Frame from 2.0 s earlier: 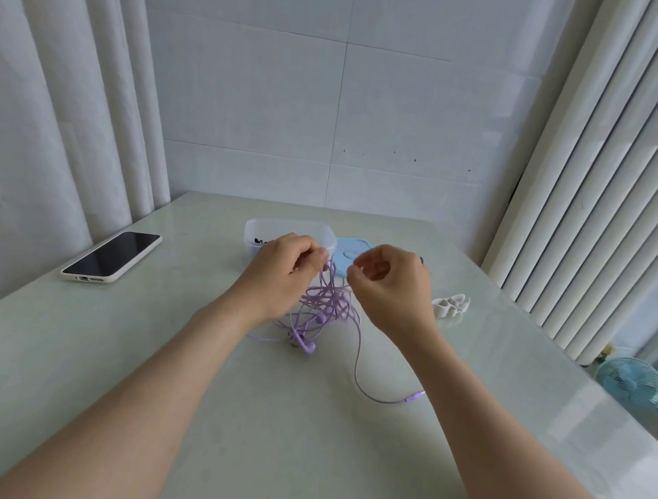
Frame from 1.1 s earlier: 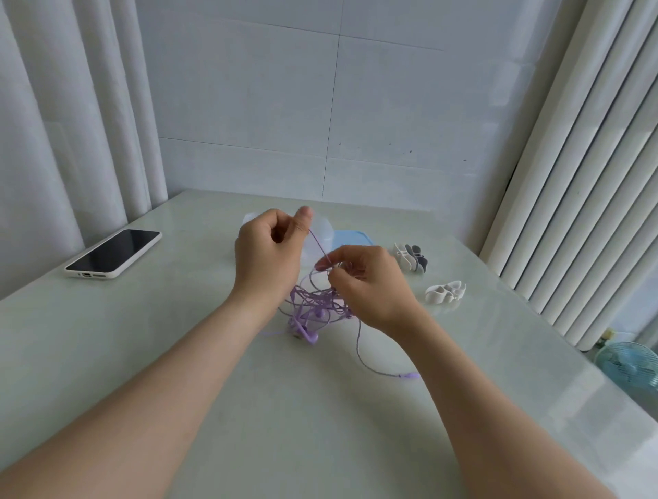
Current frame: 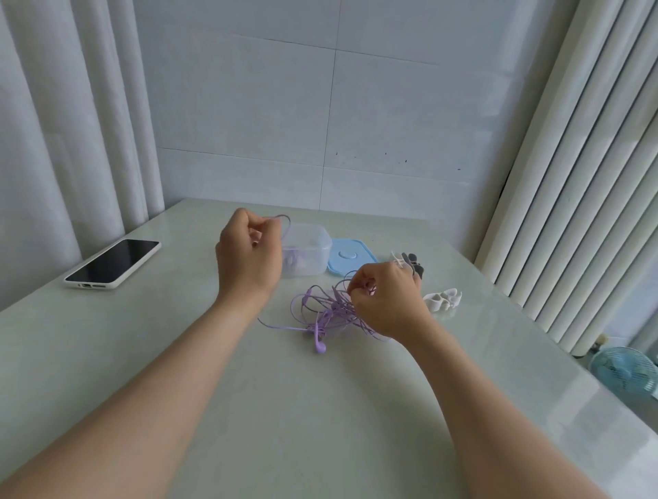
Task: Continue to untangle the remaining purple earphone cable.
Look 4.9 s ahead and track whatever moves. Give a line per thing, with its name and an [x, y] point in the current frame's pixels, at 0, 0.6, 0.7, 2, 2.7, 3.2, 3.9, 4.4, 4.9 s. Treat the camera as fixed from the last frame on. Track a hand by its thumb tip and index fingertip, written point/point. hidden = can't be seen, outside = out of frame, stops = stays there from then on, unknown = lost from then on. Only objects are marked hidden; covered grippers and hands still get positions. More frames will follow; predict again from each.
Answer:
tangled purple earphones: [331, 309] [355, 303] [355, 304] [327, 296] [322, 296] [333, 297] [330, 295] [324, 287] [323, 281]
left hand: [271, 221]/[266, 238] [302, 254]/[299, 265] [309, 280]/[294, 288] [305, 286]/[292, 308] [272, 274]/[253, 286] [318, 285]/[327, 259] [310, 272]/[299, 287] [300, 266]/[310, 276] [305, 282]/[319, 255]
right hand: [362, 286]/[350, 291] [399, 257]/[387, 248] [397, 258]/[385, 247] [328, 298]/[344, 296] [360, 282]/[346, 296] [354, 313]/[361, 314] [355, 310]/[337, 315] [349, 301]/[329, 310] [340, 293]/[335, 305]

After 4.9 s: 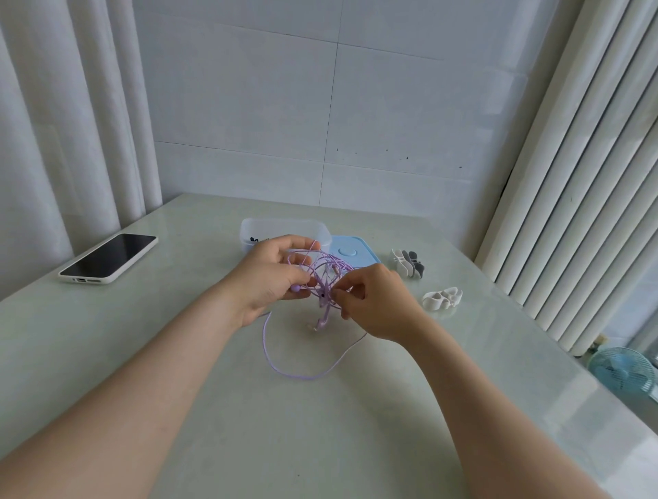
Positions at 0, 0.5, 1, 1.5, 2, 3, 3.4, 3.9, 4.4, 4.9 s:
tangled purple earphones: [322, 278] [331, 278] [330, 285] [331, 285] [314, 290] [313, 287] [325, 298] [318, 293] stops
purple earphones with inline remote: hidden hidden hidden hidden [361, 275] [364, 253] [383, 278] [337, 285] [372, 257] [364, 274]
left hand: [304, 279]/[319, 251] [310, 266]/[328, 237] [314, 266]/[333, 240] [301, 267]/[331, 260] [253, 265]/[284, 264] [271, 274]/[313, 254] [328, 277]/[326, 278] [325, 256]/[325, 257] [298, 274]/[310, 275] [293, 252]/[301, 261]
right hand: [339, 291]/[334, 302] [372, 250]/[357, 248] [350, 273]/[345, 262] [353, 263]/[345, 251] [384, 250]/[374, 251] [432, 229]/[427, 222] [435, 220]/[429, 222] [332, 258]/[338, 277] [432, 220]/[421, 220] [377, 233]/[375, 238]

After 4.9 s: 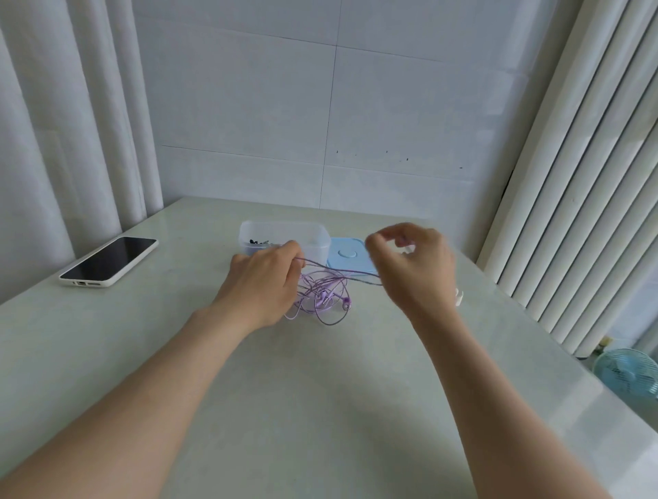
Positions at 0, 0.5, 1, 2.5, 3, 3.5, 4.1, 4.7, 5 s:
tangled purple earphones: [321, 292] [324, 291] [324, 293] [310, 293] [309, 300] [308, 289] [303, 294] [305, 280] [299, 260]
purple earphones with inline remote: [362, 276] [354, 263] [366, 254] [341, 301] [359, 323] [360, 331] [353, 343] [365, 305] [372, 295]
left hand: [292, 254]/[299, 263] [319, 245]/[321, 250] [302, 281]/[319, 261] [315, 289]/[315, 272] [320, 269]/[319, 273] [296, 262]/[317, 248] [311, 260]/[320, 256] [295, 274]/[312, 266] [269, 267]/[289, 264]
right hand: [375, 234]/[373, 239] [329, 243]/[331, 258] [404, 209]/[380, 213] [361, 290]/[332, 291] [330, 278]/[333, 291] [349, 287]/[337, 294] [330, 288]/[326, 292] [375, 252]/[363, 260] [403, 242]/[392, 236]

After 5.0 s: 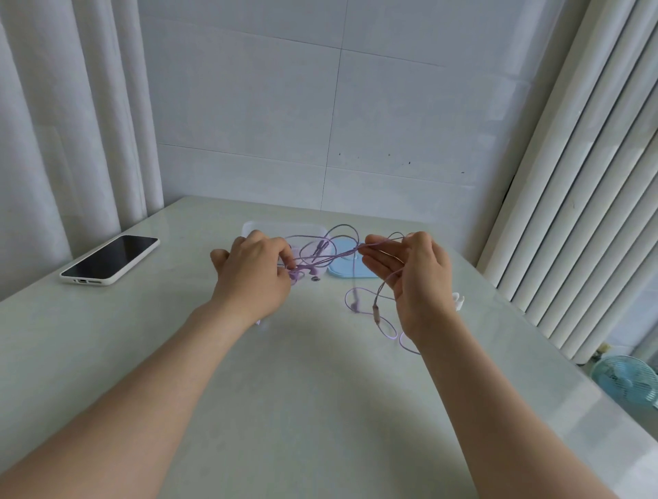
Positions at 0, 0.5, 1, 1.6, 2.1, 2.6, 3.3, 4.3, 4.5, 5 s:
tangled purple earphones: [301, 262] [280, 301] [301, 314] [290, 318] [287, 314] [281, 297] [277, 330] [283, 321] [298, 310] [231, 298]
purple earphones with inline remote: [374, 298] [368, 300] [374, 304] [363, 320] [357, 324] [366, 308] [370, 310] [376, 304] [370, 307] [348, 338]
left hand: [271, 268]/[291, 266] [264, 269]/[259, 258] [328, 274]/[325, 275] [321, 269]/[313, 268] [314, 257]/[318, 264] [253, 262]/[295, 263] [281, 293]/[303, 289] [323, 264]/[322, 282] [315, 275]/[294, 289] [286, 295]/[316, 301]
right hand: [405, 246]/[395, 240] [403, 240]/[390, 244] [388, 242]/[379, 243] [383, 282]/[352, 259] [342, 266]/[339, 279] [377, 251]/[361, 260] [387, 243]/[371, 247] [392, 246]/[379, 250] [389, 232]/[374, 244] [327, 289]/[328, 312]

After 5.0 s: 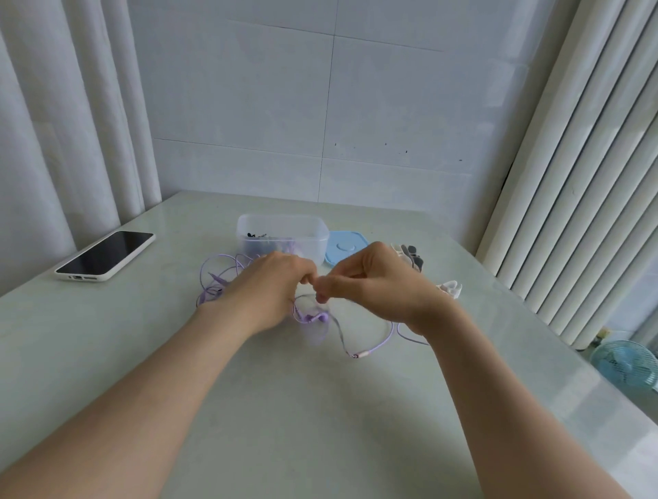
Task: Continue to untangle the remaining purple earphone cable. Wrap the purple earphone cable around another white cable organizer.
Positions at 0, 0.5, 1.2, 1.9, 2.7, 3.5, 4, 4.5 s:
purple earphones with inline remote: [344, 327] [356, 346] [369, 355] [383, 349] [348, 351] [348, 343] stops
white cable organizer: [449, 289] hidden hidden [447, 288] [355, 240] [327, 234] [340, 247] [333, 245]
left hand: [283, 286]/[313, 292] [342, 292]/[359, 296] [379, 276]/[398, 274] [440, 296]/[432, 296] [354, 266]/[356, 256] [319, 229]/[333, 244] [343, 233]/[353, 248] [335, 230]/[343, 252]
right hand: [322, 278]/[324, 301] [444, 289]/[444, 283] [427, 283]/[445, 280] [492, 250]/[490, 217] [356, 245]/[353, 253] [346, 248]/[348, 253] [363, 263]/[347, 247] [356, 249]/[352, 264]

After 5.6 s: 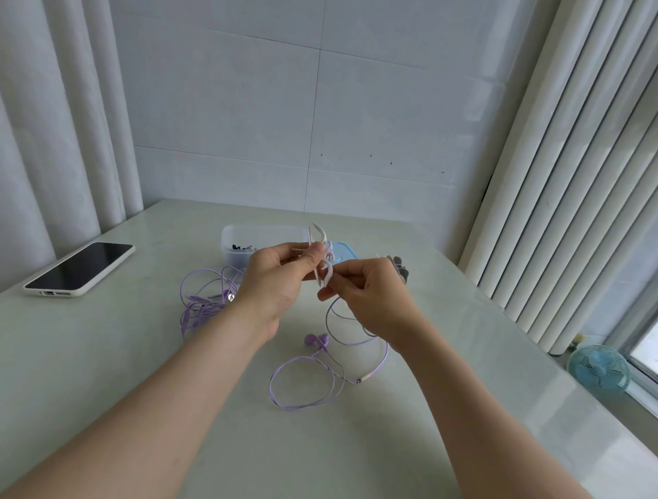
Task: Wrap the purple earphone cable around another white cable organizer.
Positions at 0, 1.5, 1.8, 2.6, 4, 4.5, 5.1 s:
white cable organizer: [322, 255] [319, 277] [296, 262] [323, 264] [319, 255] [320, 265] [339, 263]
left hand: [318, 243]/[325, 250] [317, 274]/[330, 270] [276, 264]/[292, 258] [317, 261]/[326, 259] [316, 242]/[323, 252] [324, 255]/[322, 256] [338, 266]/[340, 255]
right hand: [330, 270]/[322, 278] [397, 272]/[378, 248] [384, 255]/[377, 275] [364, 244]/[355, 249] [337, 280]/[335, 292] [358, 253]/[350, 265] [362, 261]/[355, 266]

